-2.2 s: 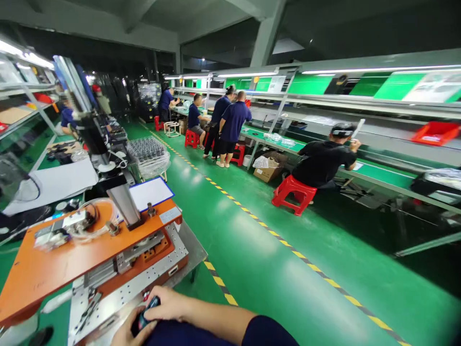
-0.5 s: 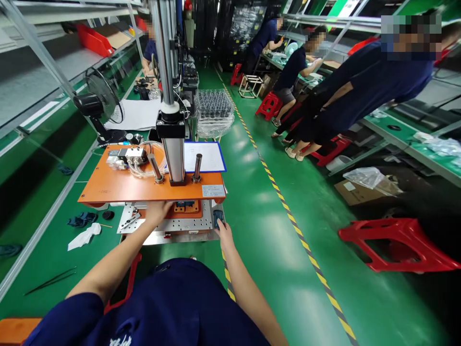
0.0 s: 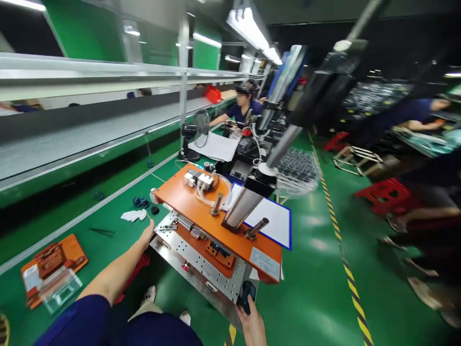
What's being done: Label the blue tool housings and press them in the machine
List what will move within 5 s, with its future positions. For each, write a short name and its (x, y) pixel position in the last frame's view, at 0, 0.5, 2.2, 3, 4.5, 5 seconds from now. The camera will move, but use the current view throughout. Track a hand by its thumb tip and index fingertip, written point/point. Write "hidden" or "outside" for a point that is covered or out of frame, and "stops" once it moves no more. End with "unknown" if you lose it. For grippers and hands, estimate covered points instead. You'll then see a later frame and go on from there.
blue tool housing: (247, 295) (176, 305) hidden hidden hidden hidden
blue tool housing: hidden hidden (88, 201) (52, 263) (57, 258) (57, 258)
black tweezers: (102, 232) (102, 232) (102, 232) (102, 232) (104, 227) (26, 261)
right hand: (249, 295)/(243, 296) (168, 304)/(172, 294) unknown

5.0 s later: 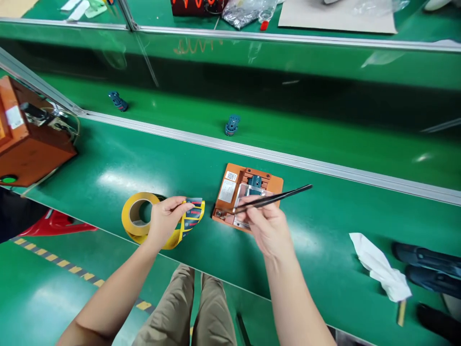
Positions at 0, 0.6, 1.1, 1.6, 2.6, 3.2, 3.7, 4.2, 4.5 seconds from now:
black tweezers: (274, 198) (234, 185) (313, 177) (311, 177) (313, 179) (304, 208) (315, 218) stops
clear hinged jig cover: (249, 207) (249, 207) (249, 207) (249, 207) (249, 207) (260, 225) (238, 245) stops
left hand: (192, 205)/(189, 204) (189, 199)/(191, 199) (212, 193)/(201, 175) (249, 239)/(257, 219) (247, 226)/(262, 204) (255, 228)/(277, 225) (228, 250)/(240, 235) (228, 245)/(238, 224) (228, 245)/(236, 224)
right hand: (246, 206)/(244, 199) (216, 192)/(216, 190) (287, 183)/(286, 182) (286, 183)/(285, 182) (283, 185)/(281, 184) (304, 221)/(304, 212) (265, 209)/(253, 198) (263, 206)/(250, 199) (245, 202)/(259, 192)

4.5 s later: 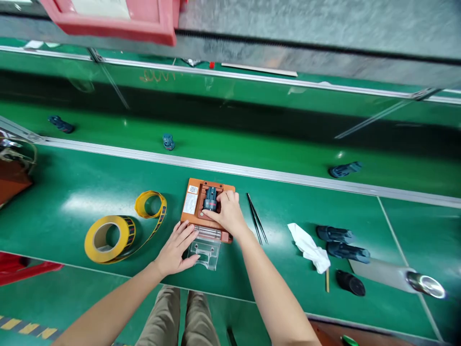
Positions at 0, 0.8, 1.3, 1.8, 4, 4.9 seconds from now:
blue tool housing: (210, 199) outside hidden hidden outside hidden

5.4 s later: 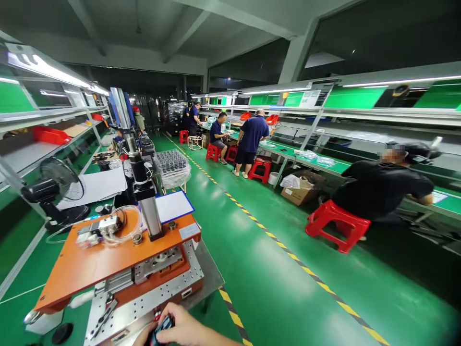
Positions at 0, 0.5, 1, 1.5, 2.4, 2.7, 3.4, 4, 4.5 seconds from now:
blue tool housing: (161, 332) (148, 339) (153, 331) (151, 336) (155, 335) (156, 334) (156, 335) (155, 336) (153, 337)
right hand: (159, 344)/(160, 324) (149, 345)/(149, 328) (147, 340)/(152, 326) (146, 335)/(152, 324) (150, 334)/(155, 323) (150, 335)/(156, 324) (151, 336)/(156, 324) stops

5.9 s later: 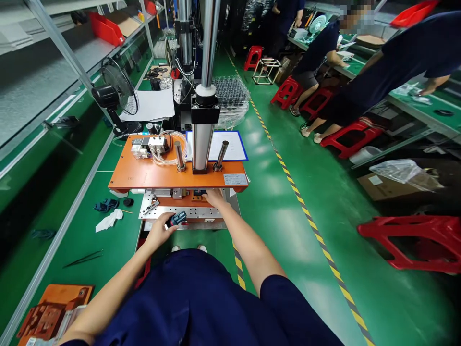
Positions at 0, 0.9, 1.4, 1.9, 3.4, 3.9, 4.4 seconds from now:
blue tool housing: (200, 193) (237, 212) (216, 229) (191, 249) hidden hidden hidden
blue tool housing: (177, 219) (202, 194) (203, 196) hidden hidden hidden hidden
blue tool housing: hidden hidden hidden hidden (37, 249) (45, 323) (57, 326)
left hand: (177, 225)/(175, 214) (196, 194)/(192, 193) (140, 206)/(141, 210) (185, 257)/(179, 243) (30, 248)/(28, 253) (9, 333)/(38, 310) outside/(74, 318)
right hand: (199, 191)/(200, 186) (236, 215)/(235, 215) unknown

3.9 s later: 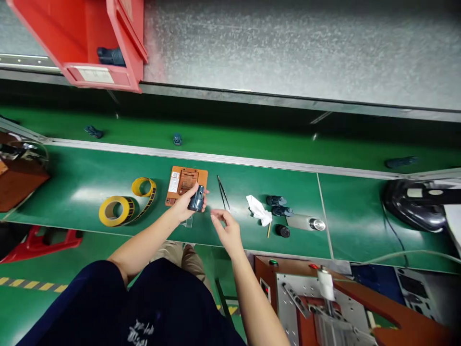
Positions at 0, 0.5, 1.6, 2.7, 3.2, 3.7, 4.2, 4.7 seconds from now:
blue tool housing: (197, 198) (192, 204) (192, 181) stops
black tweezers: (223, 192) (223, 192) (224, 190) (177, 184) (159, 181) (199, 172) (204, 167) (204, 168)
yellow label roll: (116, 210) (116, 210) (116, 210) (119, 211) (117, 212) (120, 209) (129, 205) (129, 205)
clear hinged jig cover: (187, 220) hidden (189, 192) stops
left hand: (198, 183)/(208, 193) (182, 209)/(196, 219) (186, 185)/(186, 185) (148, 196)/(147, 195) (145, 199)/(144, 200) (163, 188)/(158, 185) (178, 201)/(180, 193) (186, 209)/(190, 199)
right hand: (215, 216)/(212, 212) (191, 215)/(193, 189) (222, 196)/(230, 192) (169, 189)/(170, 186) (150, 188)/(153, 187) (189, 177)/(192, 177) (195, 175)/(197, 175) (196, 175)/(197, 175)

